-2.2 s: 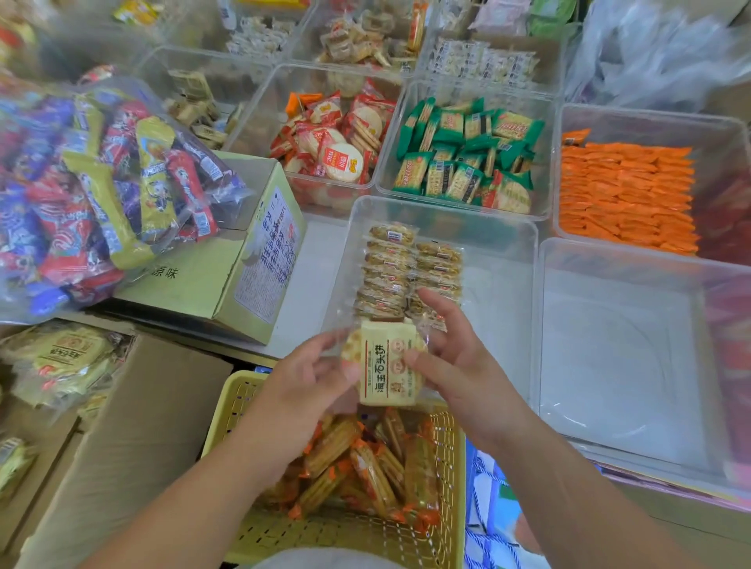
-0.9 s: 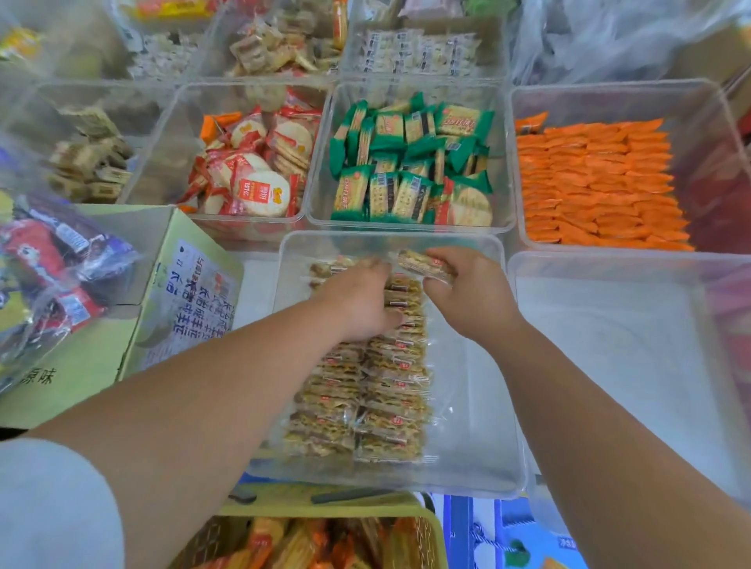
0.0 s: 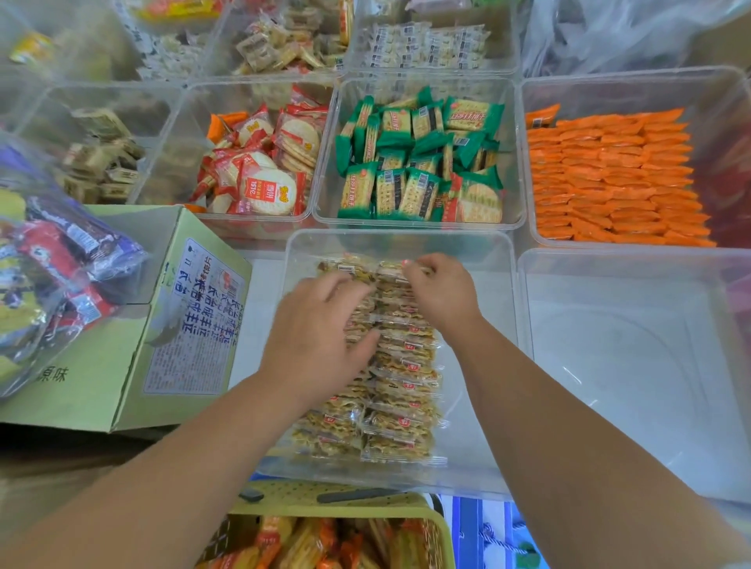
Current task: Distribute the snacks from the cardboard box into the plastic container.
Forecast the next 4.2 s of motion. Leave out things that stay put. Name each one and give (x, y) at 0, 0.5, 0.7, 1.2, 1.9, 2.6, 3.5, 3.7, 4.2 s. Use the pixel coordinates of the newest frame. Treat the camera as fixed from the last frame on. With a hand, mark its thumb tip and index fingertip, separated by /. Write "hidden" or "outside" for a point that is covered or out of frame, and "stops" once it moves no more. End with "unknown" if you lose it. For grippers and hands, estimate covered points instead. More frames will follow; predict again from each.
left hand: (377, 331)/(365, 286) (328, 336)/(280, 297) (330, 340)/(281, 298) (304, 326)/(273, 292) (304, 338)/(276, 299) (301, 337)/(269, 298) outside outside outside
right hand: (406, 262)/(409, 266) (408, 262)/(416, 293) (403, 259)/(413, 296) (456, 280)/(440, 287) (414, 296)/(425, 282) (409, 282)/(431, 265) outside outside outside

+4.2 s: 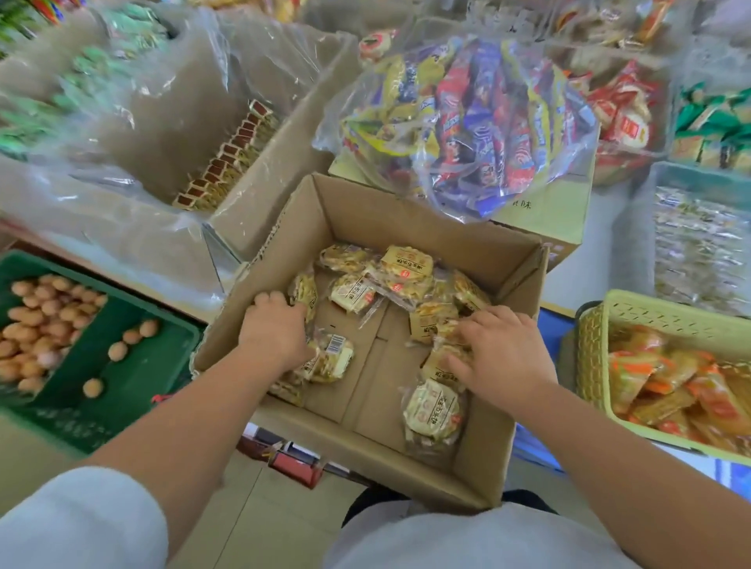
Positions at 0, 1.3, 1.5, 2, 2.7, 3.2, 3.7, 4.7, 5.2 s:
bunch of yellow cracker packets: (315, 354) (325, 337) (322, 340) (314, 345) (381, 325) (584, 348) outside outside outside
left hand: (320, 349)/(298, 313) (367, 370)/(348, 317) (345, 371)/(357, 316) (340, 372)/(344, 338) (373, 340)/(363, 290) (580, 366)/(514, 295) outside/(750, 335) outside outside
right hand: (443, 351)/(456, 337) (446, 344)/(462, 339) (446, 343)/(462, 339) (446, 344)/(462, 341) (454, 319)/(446, 308) (616, 339)/(574, 308) outside outside outside

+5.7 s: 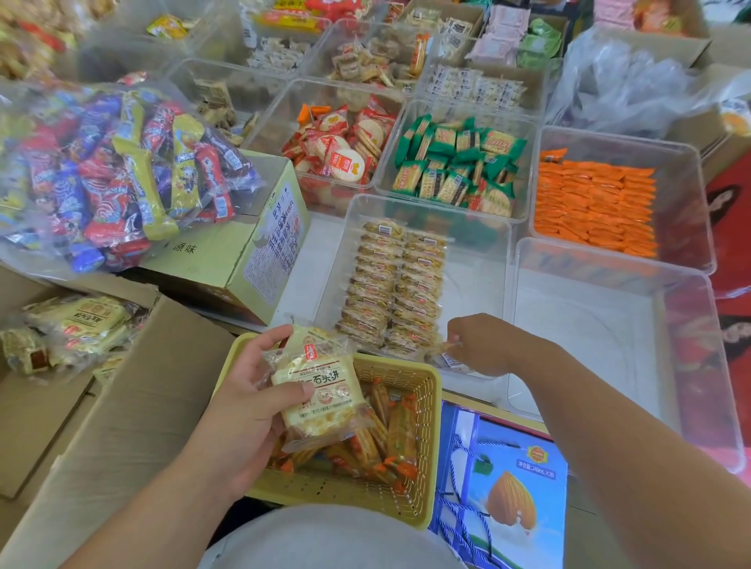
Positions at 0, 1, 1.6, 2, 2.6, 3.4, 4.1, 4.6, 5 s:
bunch of yellow cracker packets: (315, 385) (316, 383) (319, 374) (339, 361) (357, 373) (313, 351) stops
yellow wrapped cracker packet: (445, 351) (449, 362) (447, 357) (450, 365) stops
yellow wrapped cracker packet: hidden hidden hidden hidden hidden (461, 317) (444, 344) (442, 346) (442, 351)
left hand: (316, 399)/(302, 330) (313, 396)/(297, 327) (312, 385)/(294, 317) (357, 387)/(331, 328) (360, 384)/(352, 337) (306, 348)/(311, 336) (303, 349)/(308, 339) stops
right hand: (451, 345)/(455, 347) (457, 358)/(473, 369) (454, 352)/(464, 365) (352, 367)/(358, 337) (349, 374)/(350, 347) (479, 320)/(463, 313) (459, 346)/(458, 340) (444, 345)/(421, 327) (465, 355)/(458, 359)

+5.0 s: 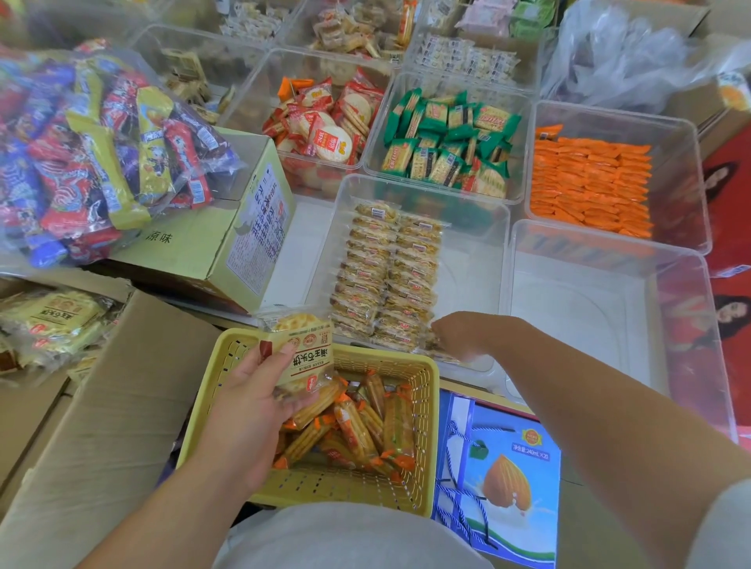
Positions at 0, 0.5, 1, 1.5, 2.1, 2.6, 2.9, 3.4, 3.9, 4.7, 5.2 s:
bunch of yellow cracker packets: (298, 347) (295, 347) (297, 345) (336, 361) (463, 310) (445, 317) (444, 327) (441, 329) hidden hidden hidden
left hand: (291, 348)/(300, 337) (288, 346)/(293, 335) (284, 340)/(296, 331) (322, 358)/(343, 342) (349, 328)/(336, 293) (361, 324)/(314, 272) (360, 323)/(315, 272) (358, 322)/(315, 273) (352, 334)/(323, 285) outside outside
right hand: (461, 342)/(453, 345) (419, 334)/(426, 341) (417, 333)/(433, 335) (335, 407)/(330, 337) (478, 320)/(458, 294) (468, 317)/(456, 315) (455, 327)/(453, 335) (419, 321)/(428, 326) (414, 329)/(414, 310) outside/(11, 427) outside/(45, 444)

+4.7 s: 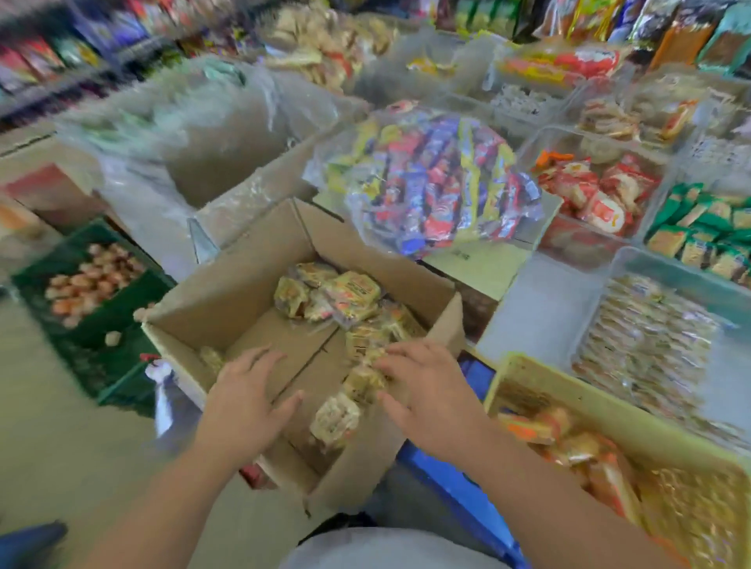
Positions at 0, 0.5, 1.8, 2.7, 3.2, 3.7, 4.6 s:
bunch of yellow cracker packets: (336, 420) (336, 420) (332, 427) (344, 400) (337, 396) (309, 362) (386, 393)
left hand: (304, 391)/(284, 358) (246, 367)/(234, 349) (342, 431)/(340, 407) (344, 410)/(359, 373) (345, 397)/(360, 373) (310, 369)/(323, 356) (369, 401)/(404, 375)
right hand: (377, 392)/(375, 364) (330, 391)/(351, 385) (335, 387)/(360, 392) (334, 382)/(359, 392) (337, 384)/(358, 394) (335, 385)/(353, 342) (489, 360)/(470, 355)

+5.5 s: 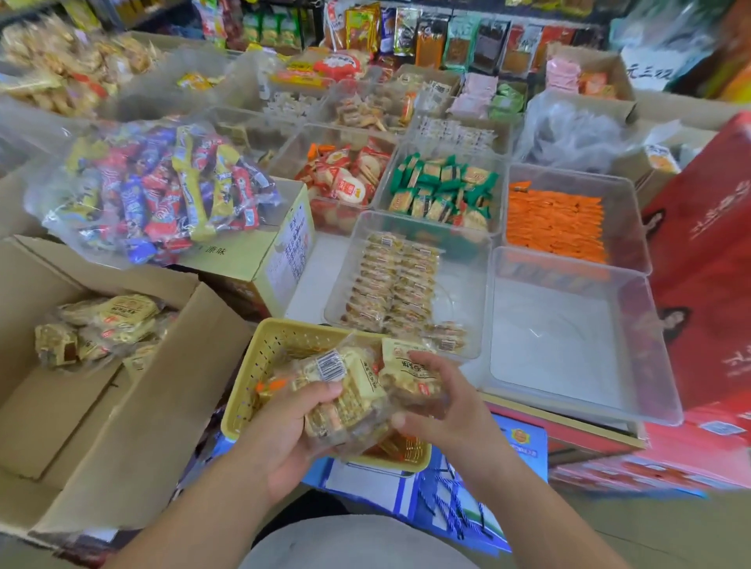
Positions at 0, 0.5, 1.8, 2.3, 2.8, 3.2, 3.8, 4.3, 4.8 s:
bunch of yellow cracker packets: (340, 397) (336, 361) (361, 304) (360, 306) (361, 305) (380, 308) (387, 325) (370, 332) (394, 320)
yellow wrapped cracker packet: (411, 372) (393, 358) (449, 306) (442, 321) (438, 312) (446, 300) (446, 300) (446, 300) hidden
yellow wrapped cracker packet: hidden hidden hidden hidden hidden hidden hidden (422, 321) (440, 306)
left hand: (345, 393)/(349, 373) (336, 361)/(345, 342) (363, 292)/(347, 298) (361, 296)/(342, 308) (360, 292)/(342, 304) (395, 316)/(376, 295) (364, 302)/(360, 300) (370, 314)/(365, 302) (393, 312)/(390, 298)
right hand: (387, 424)/(405, 361) (375, 385)/(391, 342) (468, 302)/(456, 301) (457, 318)/(454, 320) (443, 307)/(445, 311) (404, 304)/(408, 294) (411, 327)/(409, 313) (435, 342)/(429, 311) (432, 320)/(436, 300)

